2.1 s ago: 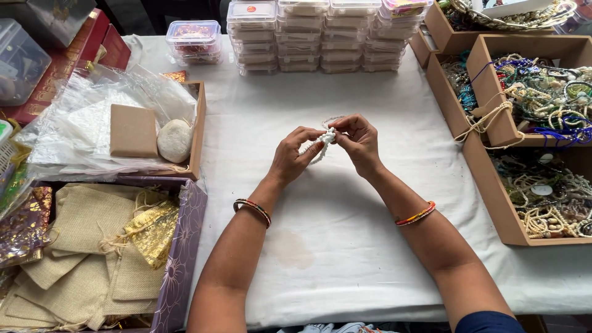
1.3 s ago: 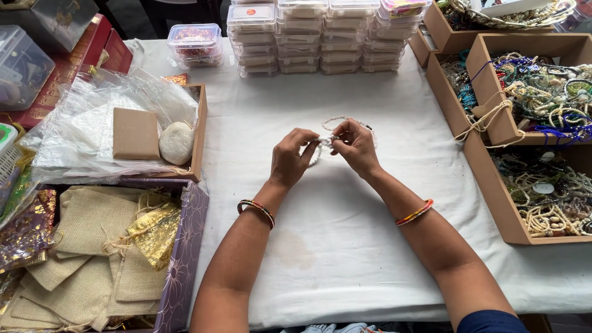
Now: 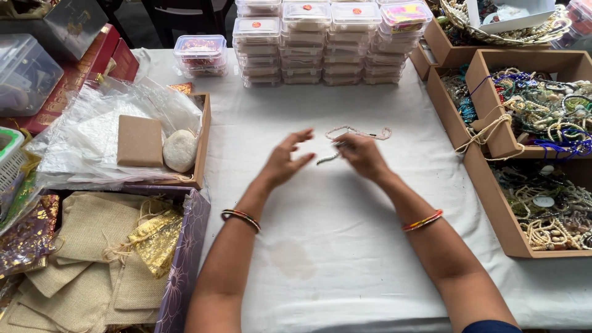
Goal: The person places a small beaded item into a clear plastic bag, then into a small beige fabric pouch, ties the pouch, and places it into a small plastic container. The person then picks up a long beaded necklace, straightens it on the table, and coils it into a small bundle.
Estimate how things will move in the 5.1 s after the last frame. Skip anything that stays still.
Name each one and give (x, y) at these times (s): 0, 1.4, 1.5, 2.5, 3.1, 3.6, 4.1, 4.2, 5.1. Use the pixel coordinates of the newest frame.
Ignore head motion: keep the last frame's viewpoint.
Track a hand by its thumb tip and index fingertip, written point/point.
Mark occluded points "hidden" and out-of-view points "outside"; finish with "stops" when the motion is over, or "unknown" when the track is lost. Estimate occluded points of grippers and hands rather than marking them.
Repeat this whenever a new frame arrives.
white beaded necklace: (333, 154) (313, 150) (317, 145) (322, 133) (331, 131) (330, 135) (313, 139) (308, 140) (322, 127)
left hand: (313, 154)/(310, 133) (255, 145)/(257, 137) (252, 139)/(255, 136) (260, 136)/(254, 133) (291, 145)/(269, 121) (295, 146)/(272, 116) (247, 136)/(247, 135) (237, 136)/(235, 135) (294, 150)/(287, 130)
right hand: (342, 147)/(338, 139) (367, 142)/(365, 135) (378, 146)/(377, 142) (374, 123)/(395, 108) (343, 136)/(356, 114) (332, 139)/(343, 111) (367, 138)/(363, 126) (366, 141)/(359, 133) (338, 137)/(347, 114)

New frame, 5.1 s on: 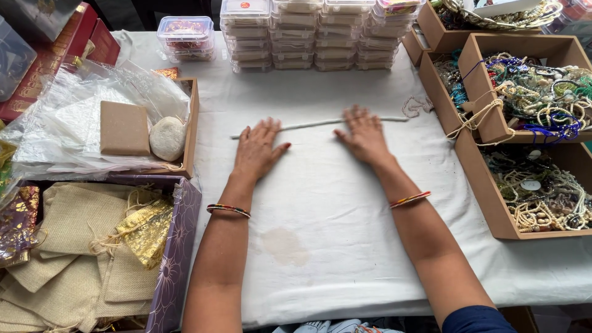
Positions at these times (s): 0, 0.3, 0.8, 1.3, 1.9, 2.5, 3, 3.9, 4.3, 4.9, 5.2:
white beaded necklace: (319, 123) (339, 123) (314, 137) (309, 126) (335, 136) (313, 123) (309, 129) (311, 134) (314, 133) (302, 125) (296, 128)
left hand: (291, 147)/(283, 127) (272, 136)/(267, 125) (283, 132)/(285, 126) (234, 122)/(232, 117) (307, 148)/(309, 143) (246, 114)/(240, 114) (225, 120)/(223, 128) (284, 141)/(264, 118) (292, 149)/(276, 126) (244, 129)/(239, 126) (291, 143)/(274, 115)
right hand: (335, 133)/(344, 110) (361, 120)/(372, 101) (318, 145)/(315, 135) (372, 107)/(379, 127) (301, 167)/(299, 136) (340, 124)/(356, 135) (385, 110)/(390, 126) (347, 128)/(362, 109) (329, 140)/(333, 125) (364, 121)/(372, 106) (332, 137)/(339, 111)

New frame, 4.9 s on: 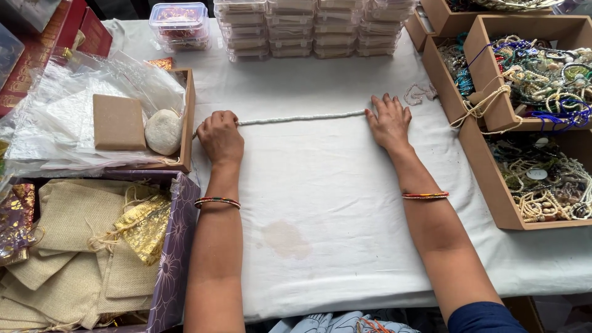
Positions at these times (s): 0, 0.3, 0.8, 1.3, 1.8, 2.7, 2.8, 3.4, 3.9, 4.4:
white beaded necklace: (301, 117) (295, 121) (315, 119) (318, 118) (324, 117) (345, 118) (347, 118) (356, 111) (330, 129) (330, 130)
left hand: (241, 123)/(236, 119) (289, 136)/(272, 108) (289, 139)/(273, 113) (288, 140)/(271, 113) (296, 150)/(280, 117) (314, 168)/(302, 115) (314, 166)/(301, 114) (314, 167)/(307, 124) (298, 143)/(292, 144) (296, 141)/(293, 145)
right hand: (363, 113)/(371, 97) (331, 130)/(338, 103) (378, 110)/(378, 107) (340, 126)/(351, 103) (325, 132)/(336, 107) (304, 157)/(308, 123) (307, 153)/(314, 121) (310, 147)/(320, 120) (317, 139)/(329, 115) (319, 138)/(332, 114)

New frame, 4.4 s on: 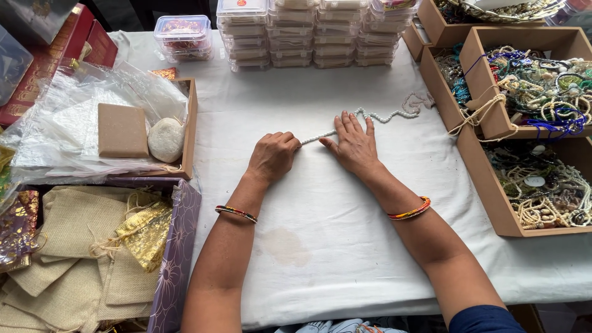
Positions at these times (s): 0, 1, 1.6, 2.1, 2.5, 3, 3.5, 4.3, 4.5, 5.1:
white beaded necklace: (331, 133) (321, 129) (317, 128) (302, 131) (301, 133) (295, 135) (290, 134) (291, 133) (294, 132) (307, 126)
left hand: (297, 144)/(294, 149) (289, 139)/(289, 140) (263, 134)/(265, 135) (260, 135)/(262, 137) (274, 134)/(275, 136) (281, 135)/(281, 137) (278, 136)/(280, 133) (267, 133)/(271, 135) (258, 133)/(263, 134) (267, 133)/(270, 128)
right hand: (320, 141)/(332, 118) (313, 146)/(324, 121) (318, 144)/(326, 120) (314, 144)/(322, 122) (313, 146)/(321, 124) (308, 152)/(312, 128) (309, 153)/(313, 128) (313, 143)/(322, 123) (320, 138)/(331, 119) (384, 117)/(380, 110)

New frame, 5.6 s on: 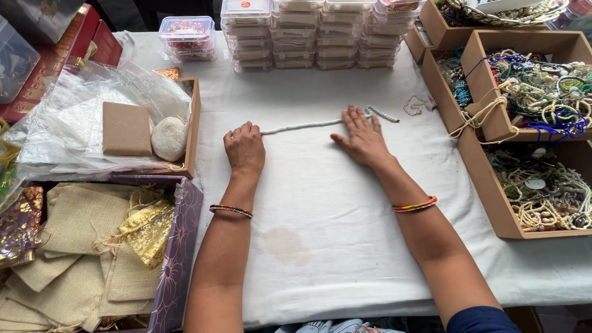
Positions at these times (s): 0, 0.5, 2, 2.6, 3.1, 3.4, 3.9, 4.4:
white beaded necklace: (319, 124) (322, 140) (308, 134) (308, 143) (312, 144) (309, 140) (312, 155) (300, 148)
left hand: (258, 134)/(254, 129) (301, 136)/(304, 130) (301, 130)/(312, 130) (302, 136)/(313, 147) (304, 130)/(307, 153) (304, 129)/(307, 148) (311, 137)/(310, 161) (298, 131)/(305, 144)
right hand: (332, 137)/(341, 112) (311, 150)/(310, 132) (310, 149)/(311, 149) (315, 140)/(321, 137) (310, 147)/(312, 140) (321, 134)/(323, 131) (316, 140)/(309, 126) (305, 153)/(300, 132)

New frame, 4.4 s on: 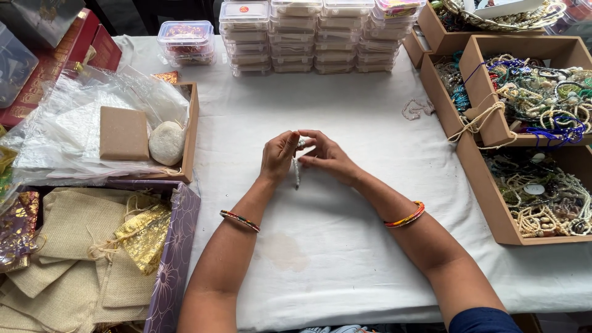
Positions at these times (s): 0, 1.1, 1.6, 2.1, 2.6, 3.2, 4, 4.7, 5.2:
white beaded necklace: (299, 150) (305, 143) (301, 144) (300, 143) (302, 142) (308, 142) (302, 141) (302, 145) (308, 143)
left hand: (296, 133)/(303, 146) (307, 150)/(310, 148) (300, 147)/(301, 149) (304, 148)/(305, 148) (308, 145)/(305, 129) (311, 144)/(312, 138) (304, 135)/(307, 137) (303, 141)/(305, 144) (302, 134)/(301, 134)
right hand: (303, 155)/(298, 134) (315, 140)/(314, 140) (304, 153)/(301, 140) (309, 147)/(305, 143) (310, 144)/(308, 142) (319, 138)/(317, 134) (311, 142)/(306, 134) (306, 152)/(300, 133) (311, 142)/(303, 134)

